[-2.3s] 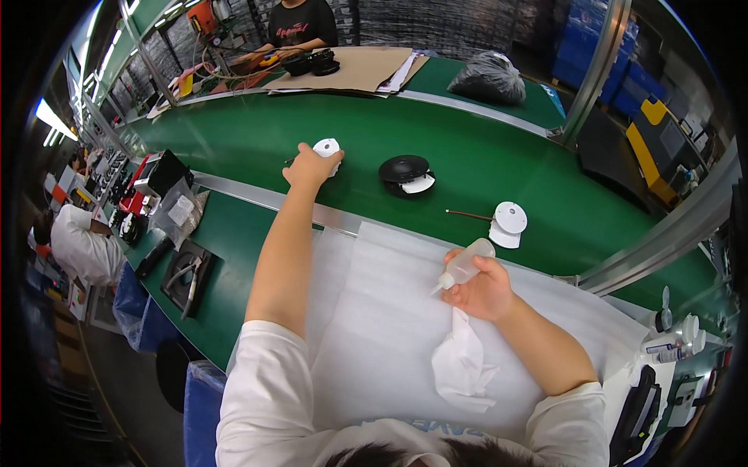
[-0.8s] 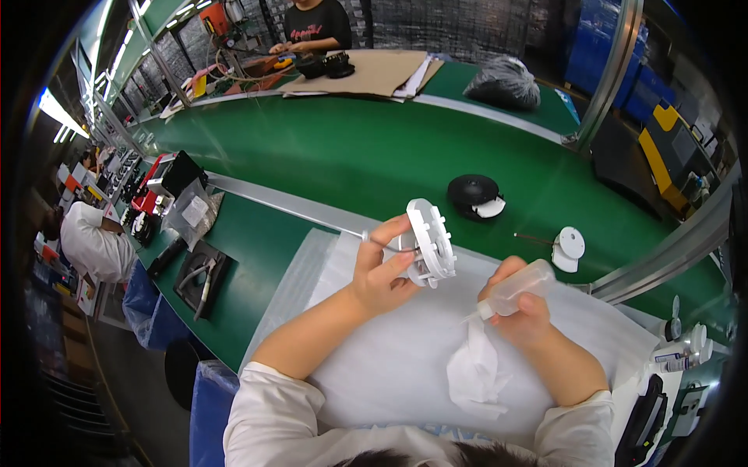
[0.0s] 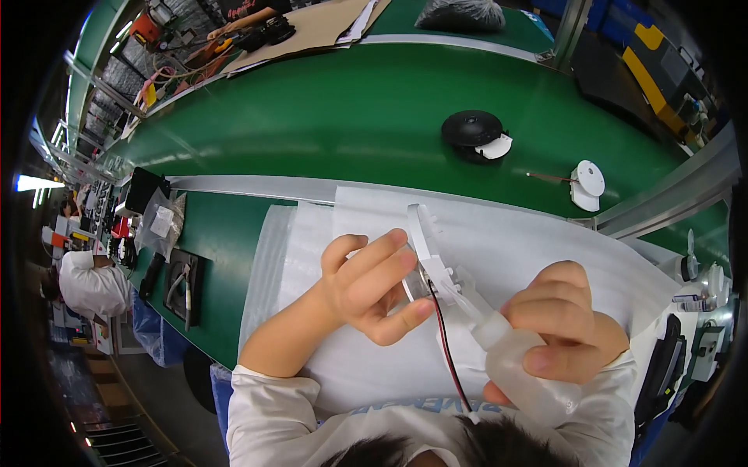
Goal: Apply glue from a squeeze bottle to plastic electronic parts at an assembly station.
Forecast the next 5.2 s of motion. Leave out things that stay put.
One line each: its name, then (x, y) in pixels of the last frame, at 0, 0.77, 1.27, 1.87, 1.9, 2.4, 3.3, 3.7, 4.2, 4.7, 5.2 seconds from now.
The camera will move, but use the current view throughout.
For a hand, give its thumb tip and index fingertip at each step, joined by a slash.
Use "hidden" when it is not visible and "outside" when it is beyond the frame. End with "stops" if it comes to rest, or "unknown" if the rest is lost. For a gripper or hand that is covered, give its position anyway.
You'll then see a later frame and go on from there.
translucent glue squeeze bottle: (526, 369) (519, 369) (511, 375) (502, 369) (501, 369) (495, 363) (496, 356) (513, 235) (473, 203) (483, 197) (486, 193)
white round plastic part with wire: (428, 259) (421, 252) (403, 247) (367, 237) (355, 235) (344, 234) (369, 228) (368, 165) (366, 132) (351, 163) (351, 163)
left hand: (397, 265)/(433, 302) (409, 270)/(434, 316) (421, 284)/(419, 287) (425, 283)/(389, 218) (425, 281)/(386, 211) (420, 292)/(385, 214) (356, 252)/(386, 201) (365, 173)/(358, 151) (386, 134)/(346, 132) (387, 236)/(379, 234) (393, 236)/(384, 236)
right hand: (479, 386)/(524, 357) (476, 380)/(520, 360) (486, 361)/(514, 366) (475, 361)/(510, 363) (474, 361)/(509, 363) (467, 355)/(497, 358) (467, 354)/(496, 349) (522, 252)/(475, 225) (480, 189)/(454, 202) (495, 178)/(466, 191) (501, 169)/(470, 187)

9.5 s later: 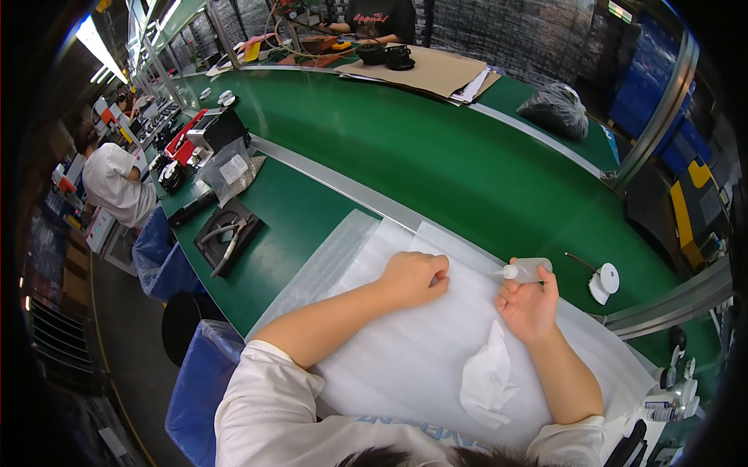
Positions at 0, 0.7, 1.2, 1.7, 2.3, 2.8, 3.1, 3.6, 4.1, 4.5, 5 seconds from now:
right hand: (542, 265)/(516, 263) (543, 266)/(515, 266) (543, 262)/(512, 264) (541, 260)/(507, 260) (547, 259)/(506, 268) (531, 263)/(501, 268) (534, 264)/(504, 266) (532, 264)/(507, 268) (538, 262)/(513, 273) (530, 264)/(508, 269) (523, 275)/(507, 266)

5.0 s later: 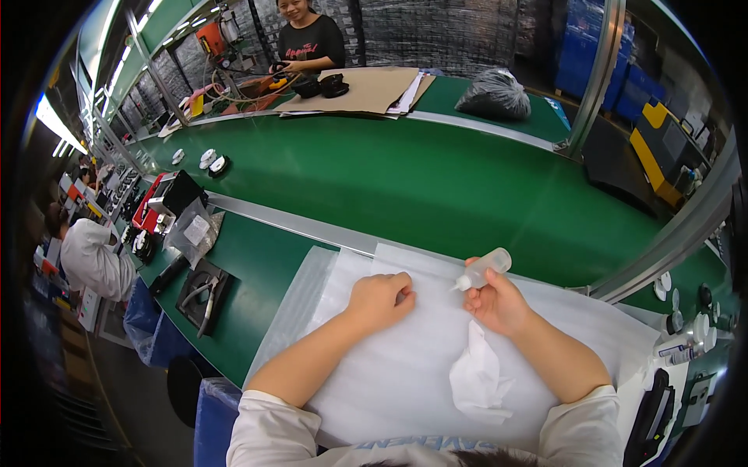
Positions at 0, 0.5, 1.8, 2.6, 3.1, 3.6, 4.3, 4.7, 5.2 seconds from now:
left hand: (411, 297)/(405, 294) (411, 297)/(405, 293) (387, 152)/(315, 106) (369, 105)/(306, 74) (374, 252)/(365, 252) (381, 251)/(370, 256) (385, 249)/(376, 252) (201, 208)/(160, 187) (386, 267)/(382, 243)

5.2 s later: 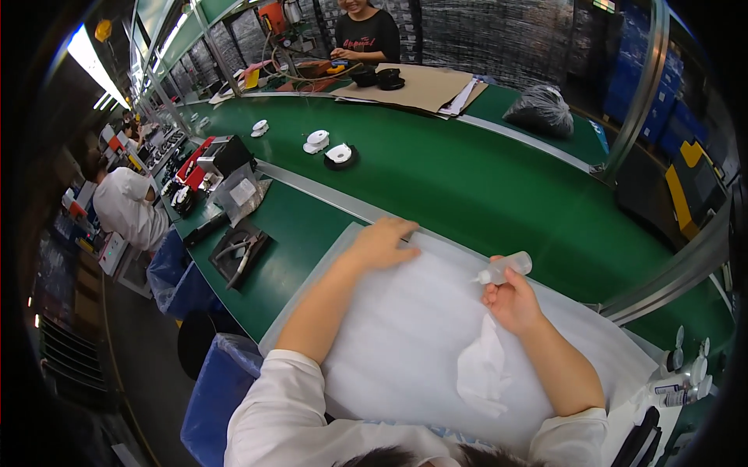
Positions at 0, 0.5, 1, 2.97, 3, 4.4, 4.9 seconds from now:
translucent glue squeeze bottle: (505, 269) (511, 272) (515, 272) (568, 314) (568, 317) (527, 357) (524, 359)
white round plastic part with wire: (317, 141) (317, 141) (317, 141) (460, 231) (468, 239) (484, 273) (483, 272)
left hand: (417, 252)/(416, 230) (428, 259)/(425, 252) (394, 217)/(375, 198) (442, 259)/(436, 228) (444, 263)/(448, 246) (461, 309)/(464, 308) (453, 297)/(459, 303)
right hand: (506, 268)/(494, 262) (515, 274)/(500, 264) (521, 272)/(505, 264) (563, 327)/(570, 272) (562, 343)/(579, 281) (498, 377)/(529, 344) (502, 370)/(523, 354)

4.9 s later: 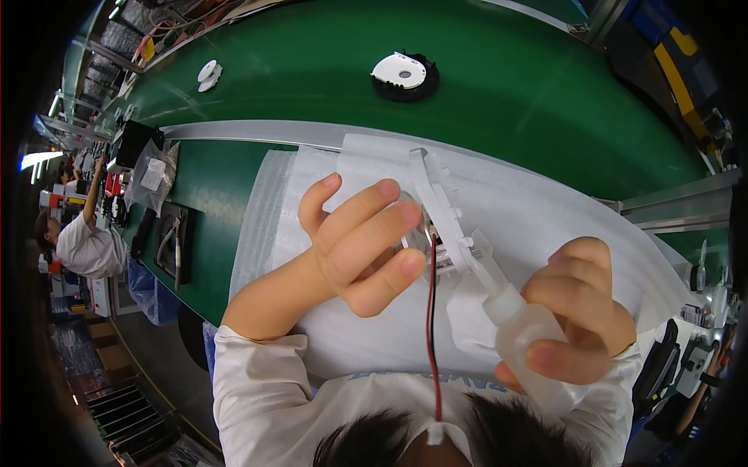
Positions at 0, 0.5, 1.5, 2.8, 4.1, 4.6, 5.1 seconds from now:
translucent glue squeeze bottle: (533, 348) (525, 352) (523, 345) (587, 303) (509, 162) stops
white round plastic part with wire: (437, 215) (430, 207) (423, 211) (408, 151) (432, 89) stops
white round plastic part with wire: (209, 76) (209, 76) (209, 76) (209, 76) (209, 76) (290, 40) (313, 54)
left hand: (410, 235)/(412, 261) (434, 240)/(400, 191) (440, 279)/(409, 172) (392, 187)/(403, 132) (332, 77)/(311, 73) (325, 69)/(285, 64) (350, 75)/(312, 76)
right hand: (500, 357)/(530, 353) (501, 340)/(529, 358) (507, 332)/(526, 355) (564, 349)/(582, 268) (522, 153)/(488, 148) stops

